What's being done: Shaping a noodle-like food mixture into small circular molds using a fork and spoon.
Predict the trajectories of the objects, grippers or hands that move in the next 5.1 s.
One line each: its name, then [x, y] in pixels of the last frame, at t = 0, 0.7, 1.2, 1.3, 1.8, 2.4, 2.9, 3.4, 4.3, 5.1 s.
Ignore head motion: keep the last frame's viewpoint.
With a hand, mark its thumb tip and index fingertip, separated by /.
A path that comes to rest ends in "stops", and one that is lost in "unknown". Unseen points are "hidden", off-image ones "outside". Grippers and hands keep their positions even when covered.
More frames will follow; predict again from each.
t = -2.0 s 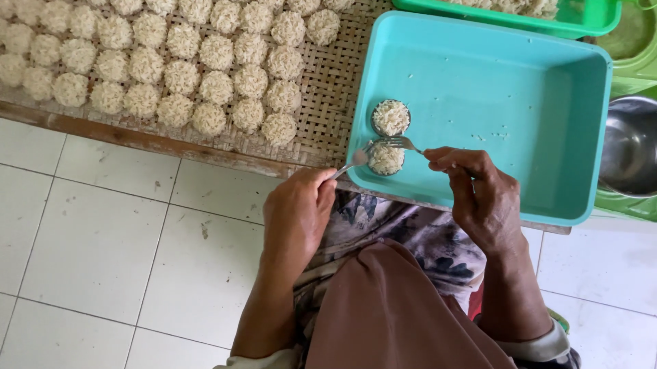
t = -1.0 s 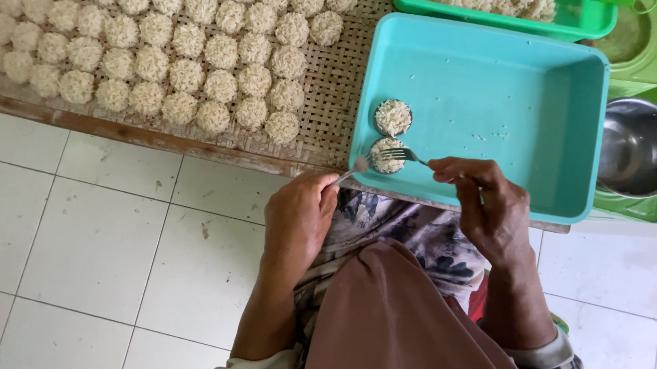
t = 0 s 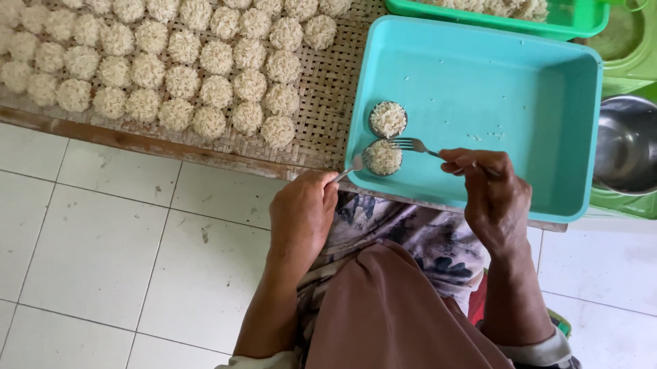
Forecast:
metal fork: [346, 171] [344, 168] [390, 139] [365, 131] [354, 137] [351, 138] [354, 138] [361, 138] [363, 142] [356, 145]
metal fork: [433, 153] [433, 142] [365, 154] [350, 161] [338, 169] [338, 169] [339, 168] [343, 166] [345, 167] [339, 171]
metal ring mold: [383, 158] [383, 158] [383, 158] [383, 158] [385, 163] [386, 163] [410, 151] [426, 159] [425, 166] [425, 166]
left hand: [333, 186]/[336, 175] [331, 184]/[330, 170] [373, 159]/[376, 159] [352, 150]/[355, 145] [339, 158]/[340, 145] [335, 158]/[339, 147] [337, 158]/[342, 147] [344, 160]/[346, 147] [345, 161]/[348, 148] [341, 167]/[343, 153]
right hand: [472, 158]/[461, 165] [465, 161]/[465, 156] [385, 218]/[366, 213] [409, 187]/[381, 184] [395, 137]/[374, 134] [392, 136]/[383, 141] [404, 131]/[402, 129] [437, 140]/[431, 140] [405, 130]/[408, 133] [404, 123]/[412, 126]

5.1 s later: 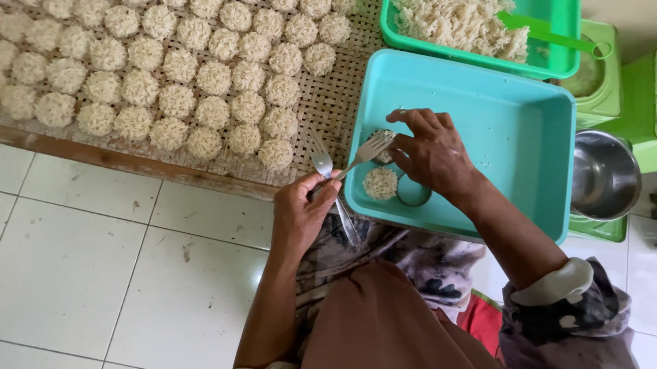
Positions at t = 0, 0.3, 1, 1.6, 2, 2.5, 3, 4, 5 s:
metal fork: [350, 167] [349, 167] [351, 169] [348, 168] [348, 168] [349, 169] [350, 170] [360, 165] [386, 161]
metal fork: [334, 192] [333, 191] [335, 191] [332, 190] [332, 192] [333, 193] [335, 191] [339, 185] [363, 182]
metal ring mold: [384, 147] [384, 146] [382, 145] [385, 146] [385, 145] [386, 143] [395, 145] [414, 147] [420, 144]
left hand: [336, 188]/[337, 174] [335, 186]/[336, 173] [338, 188]/[338, 175] [335, 187]/[336, 174] [334, 189]/[335, 174] [335, 188]/[336, 175] [338, 189]/[340, 175] [344, 185]/[346, 173] [370, 182]/[369, 169]
right hand: [392, 148]/[400, 151] [403, 146]/[403, 144] [400, 158]/[404, 146] [412, 135]/[387, 130] [407, 134]/[379, 125] [399, 137]/[374, 127] [395, 167]/[371, 132] [432, 154]/[405, 128] [574, 173]/[573, 171]

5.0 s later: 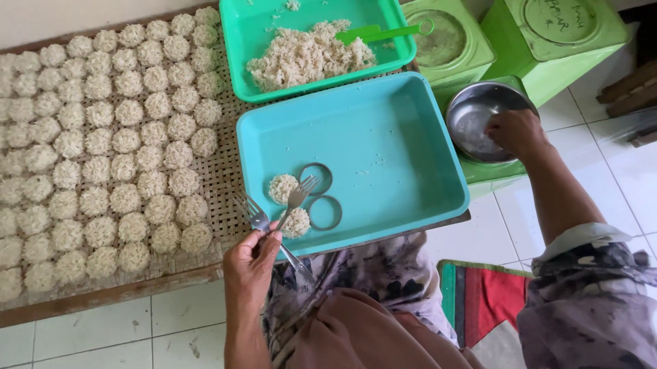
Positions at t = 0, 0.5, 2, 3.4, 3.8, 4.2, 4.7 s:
metal fork: [287, 212] [290, 208] [255, 55] [241, 59] [243, 61] [238, 58] [231, 71]
metal fork: [275, 240] [279, 236] [256, 77] [250, 85] [252, 83] [242, 81] [232, 98]
green plastic spatula: [383, 34] [383, 34] [420, 16] [345, 39] [325, 65] stops
left hand: [279, 238]/[278, 226] [283, 233]/[283, 222] [253, 68]/[259, 73] [238, 70]/[239, 85] [240, 71]/[247, 74] [232, 69]/[242, 71] [229, 79]/[228, 99]
right hand: [491, 131]/[490, 130] [542, 122]/[537, 121] [427, 16]/[431, 10] [354, 41]/[362, 50] [291, 52]/[274, 43] [310, 37]/[295, 27] [319, 45]/[325, 38]

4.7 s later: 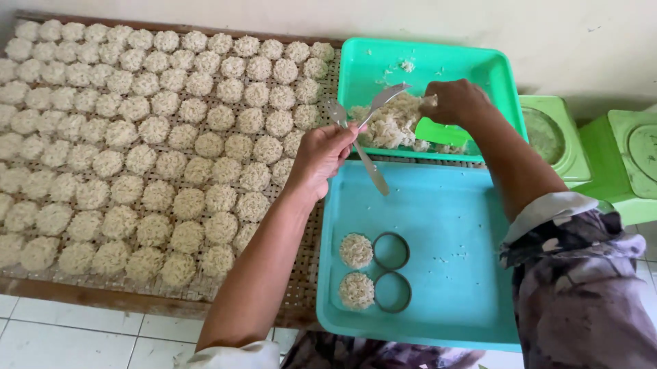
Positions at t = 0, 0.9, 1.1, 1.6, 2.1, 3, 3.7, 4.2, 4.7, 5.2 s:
metal fork: [364, 120] [358, 171] [356, 178] [357, 183] [360, 187] [365, 188] [369, 218] [367, 215] [363, 224] [338, 221]
metal fork: [355, 145] [347, 199] [343, 205] [344, 211] [345, 214] [349, 214] [357, 238] [354, 233] [348, 238] [325, 236]
clump of noodle-like mixture: [428, 104] [399, 219] [389, 235] [390, 233] [389, 233] [387, 227] stops
left hand: [360, 127]/[350, 143] [349, 180]/[343, 194] [347, 187]/[340, 202] [348, 195]/[342, 206] [352, 196]/[346, 208] [356, 200]/[356, 203] [357, 231]/[361, 232] [354, 229]/[355, 224] [345, 234]/[348, 227] [327, 233]/[327, 227]
right hand: [424, 107]/[429, 101] [411, 224]/[386, 213] [405, 230]/[373, 225] [398, 227]/[377, 195] [397, 229]/[372, 198] [405, 223]/[384, 187] [451, 167]/[418, 166] [431, 195]/[409, 205] [390, 216]/[388, 208] [405, 219]/[400, 220]

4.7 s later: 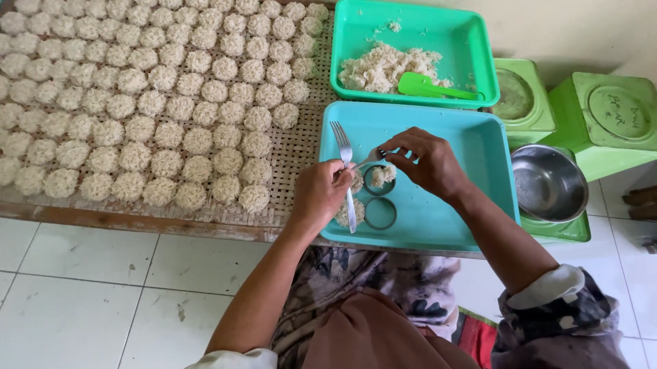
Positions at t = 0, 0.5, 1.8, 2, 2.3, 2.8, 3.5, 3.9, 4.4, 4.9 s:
metal fork: [361, 164] [338, 161] [342, 62] [341, 65] [339, 64] [339, 64] [342, 61] [352, 82] [351, 104] [346, 150]
metal fork: [347, 177] [326, 176] [336, 80] [336, 85] [336, 81] [334, 83] [335, 79] [337, 106] [336, 132] [332, 175]
green plastic spatula: [437, 90] [437, 90] [469, 41] [441, 44] [435, 38] [448, 59] [440, 64] [433, 67] stops
clump of noodle-like mixture: hidden hidden hidden hidden hidden hidden [418, 60] [421, 77] [447, 63] [392, 201]
left hand: [345, 171]/[347, 168] [329, 171]/[328, 170] [336, 72]/[340, 71] [335, 75]/[336, 75] [335, 74]/[336, 72] [334, 74]/[336, 73] [335, 69]/[338, 67] [339, 99]/[343, 90] [338, 122]/[343, 116] [334, 165]/[338, 162]
right hand: [385, 157]/[384, 149] [398, 166]/[393, 167] [479, 57]/[473, 47] [451, 57]/[442, 56] [446, 52]/[435, 49] [459, 67]/[453, 66] [418, 68]/[413, 56] [421, 88]/[416, 73] [453, 62]/[454, 64] [407, 202]/[396, 198]

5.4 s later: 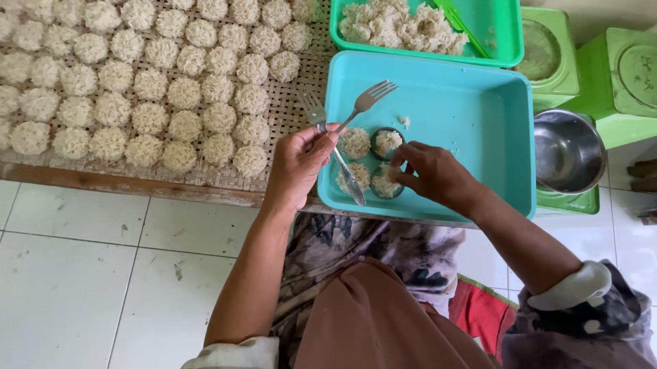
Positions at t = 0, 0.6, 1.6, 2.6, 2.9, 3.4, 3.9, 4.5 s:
metal fork: [349, 119] [344, 122] [382, 113] [358, 160] [357, 162] [357, 160] [354, 159] [360, 149]
metal fork: [333, 147] [329, 149] [369, 144] [441, 149] [440, 146] [443, 135] [424, 135] [425, 139]
left hand: [335, 137]/[339, 133] [331, 143]/[333, 132] [370, 137]/[371, 121] [348, 171]/[348, 164] [347, 171]/[347, 166] [342, 171]/[343, 165] [341, 167]/[342, 163] [350, 156]/[350, 152]
right hand: [392, 178]/[396, 163] [404, 124]/[401, 117] [388, 170]/[381, 161] [478, 155]/[458, 158] [472, 149]/[448, 156] [478, 139]/[456, 144] [448, 136]/[434, 141] [446, 141]/[433, 147]

